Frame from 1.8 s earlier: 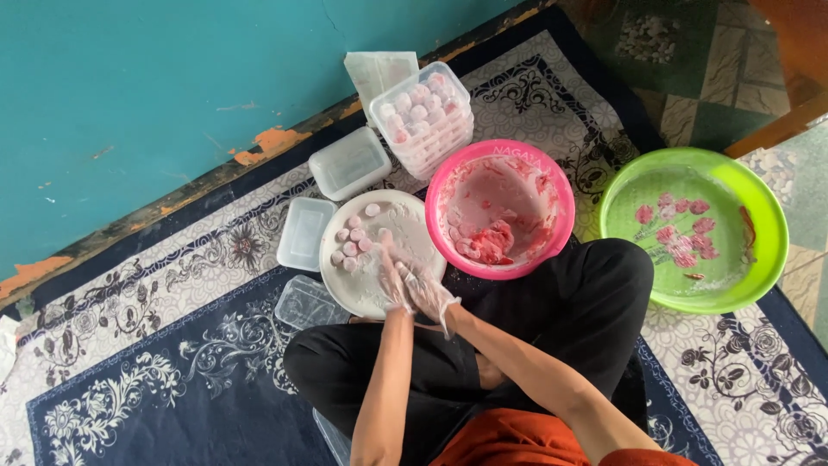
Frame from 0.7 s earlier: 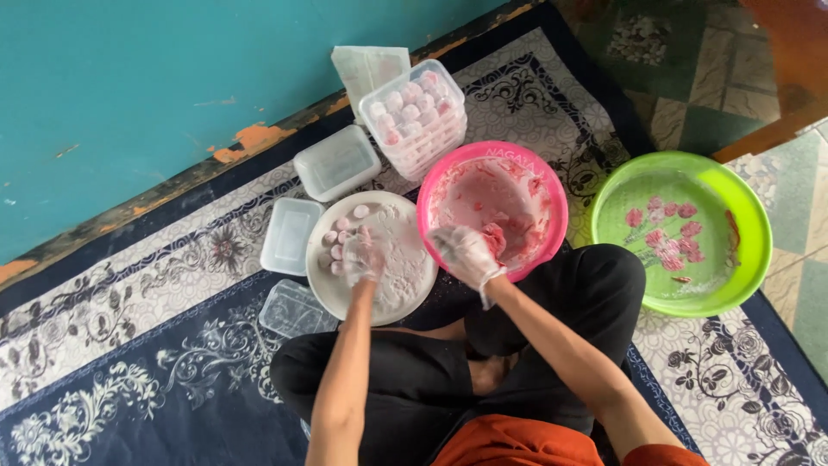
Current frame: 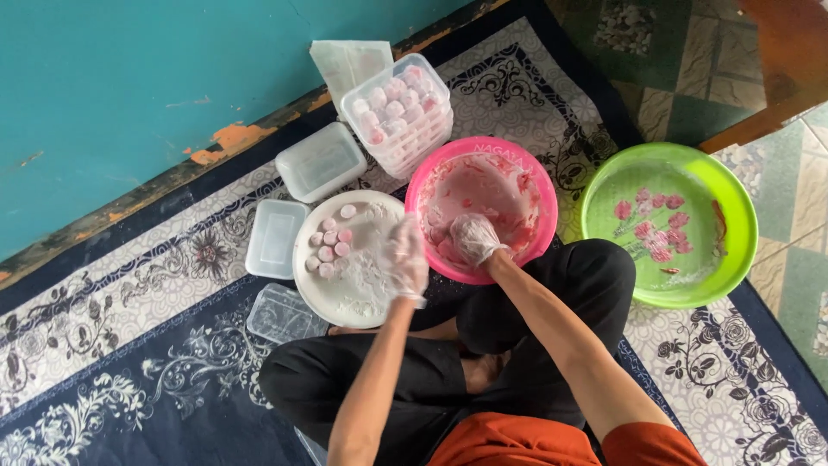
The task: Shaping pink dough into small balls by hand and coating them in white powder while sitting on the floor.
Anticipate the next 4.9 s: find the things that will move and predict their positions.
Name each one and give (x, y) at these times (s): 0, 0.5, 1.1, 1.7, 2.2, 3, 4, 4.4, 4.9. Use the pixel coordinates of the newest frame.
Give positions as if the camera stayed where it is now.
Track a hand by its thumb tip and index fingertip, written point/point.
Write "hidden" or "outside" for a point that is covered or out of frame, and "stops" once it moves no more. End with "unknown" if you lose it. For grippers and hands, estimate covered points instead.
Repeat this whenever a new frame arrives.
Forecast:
large lump of pink dough: (455, 246) (476, 250) (461, 250) (466, 249) (476, 251) (458, 238) (465, 252) (464, 252) (471, 245)
left hand: (419, 231)/(419, 215) (459, 255)/(462, 239) (456, 239)/(447, 238) (453, 249)/(450, 243) (460, 243)/(459, 242) (445, 239)/(434, 212) (460, 228)/(455, 219) (445, 231)/(438, 225) (461, 236)/(448, 235)
right hand: (443, 228)/(449, 240) (459, 206)/(466, 219) (449, 216)/(461, 220) (455, 215)/(462, 223) (463, 194)/(471, 208) (475, 191)/(479, 206) (466, 193)/(462, 219) (466, 191)/(465, 221) (485, 207)/(490, 213)

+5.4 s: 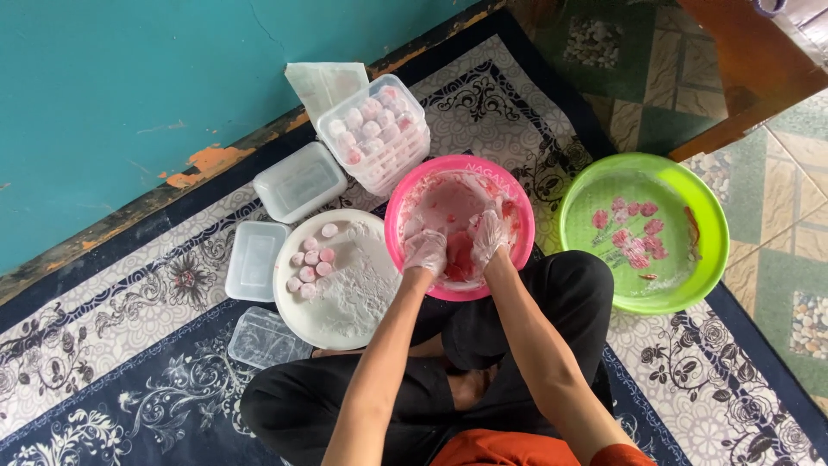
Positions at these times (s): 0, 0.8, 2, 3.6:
large lump of pink dough: (459, 256) (458, 263) (461, 254) (476, 251)
left hand: (427, 236)/(442, 225) (444, 256)/(438, 245) (456, 259)/(439, 231) (485, 247)/(483, 232)
right hand: (484, 193)/(492, 201) (443, 211)/(454, 228) (486, 172)/(476, 209) (480, 176)/(463, 202)

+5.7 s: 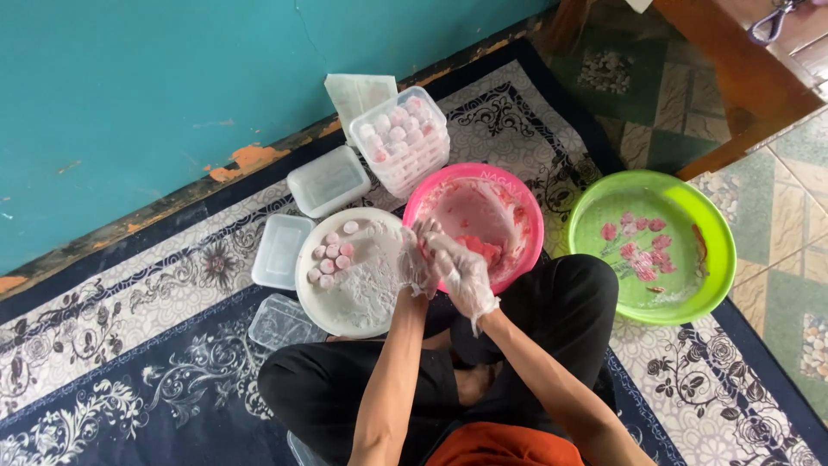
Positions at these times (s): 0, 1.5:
left hand: (440, 243)/(443, 225) (403, 260)/(431, 240)
right hand: (436, 256)/(426, 239) (422, 242)/(417, 214)

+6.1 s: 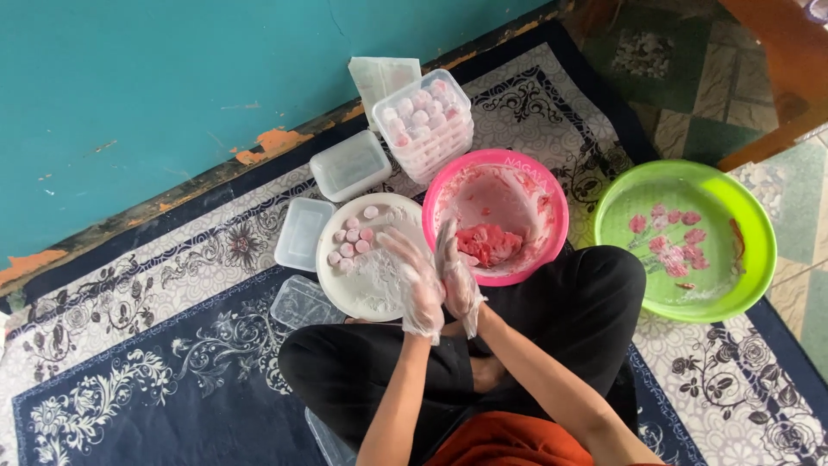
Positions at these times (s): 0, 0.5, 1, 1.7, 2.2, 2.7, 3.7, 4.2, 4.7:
small pink dough ball: hidden hidden hidden hidden (442, 270) (417, 280) hidden hidden (394, 266)
left hand: (406, 265)/(389, 233) (404, 258)/(397, 227) (415, 279)/(440, 264) (364, 276)/(387, 238) (442, 277)/(431, 249) (406, 255)/(397, 226) (410, 269)/(383, 237) (436, 287)/(435, 260) (400, 265)/(394, 271)
right hand: (457, 252)/(447, 226) (463, 264)/(449, 237) (438, 234)/(445, 199) (428, 264)/(435, 225) (414, 251)/(446, 201) (435, 278)/(428, 252) (422, 270)/(413, 240) (422, 228)/(426, 209) (415, 286)/(405, 272)

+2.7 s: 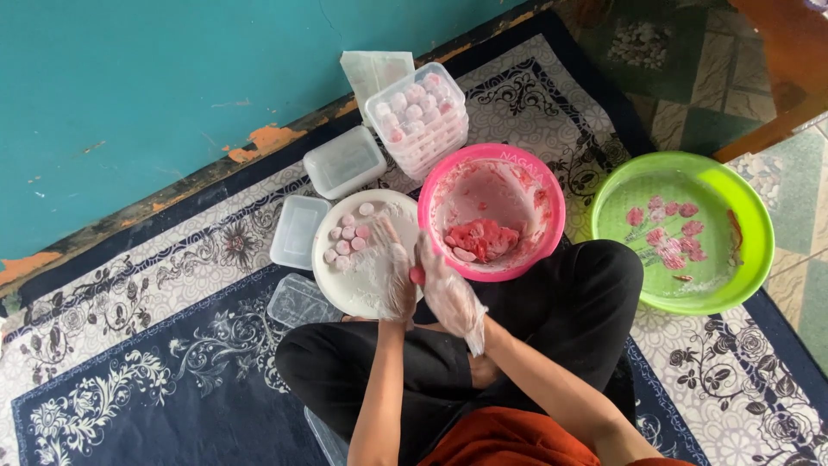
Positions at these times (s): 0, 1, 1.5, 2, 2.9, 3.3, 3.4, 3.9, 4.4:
small pink dough ball: (417, 274) hidden hidden (395, 261) (383, 264) (371, 268) (369, 271) hidden hidden
left hand: (405, 249)/(395, 220) (410, 264)/(382, 232) (436, 281)/(434, 253) (400, 260)/(394, 266) (388, 260)/(386, 256) (361, 255)/(367, 269) (356, 257)/(363, 270) (381, 259)/(386, 261) (364, 250)/(376, 241)
right hand: (435, 272)/(427, 246) (422, 265)/(412, 234) (420, 222)/(424, 203) (415, 281)/(405, 267) (394, 272)/(391, 250) (383, 275)/(378, 247) (382, 268)/(378, 243) (356, 260)/(362, 251) (382, 264)/(383, 239)

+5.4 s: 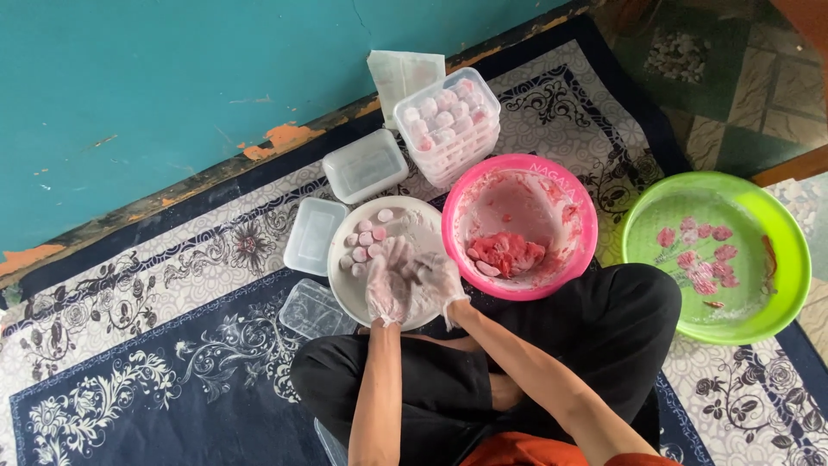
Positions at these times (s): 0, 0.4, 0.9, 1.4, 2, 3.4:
large lump of pink dough: (506, 254) (506, 254) (512, 248) (489, 249) (492, 251) (513, 260)
left hand: (384, 301)/(390, 242) (394, 255)/(391, 249) (377, 259)/(376, 262) (432, 246)/(433, 241) (494, 265)/(462, 228) (498, 261)/(497, 252)
right hand: (407, 266)/(404, 260) (403, 254)/(403, 253) (475, 237)/(473, 233) (480, 234)/(488, 233) (487, 229)/(490, 238) (524, 201)/(509, 233)

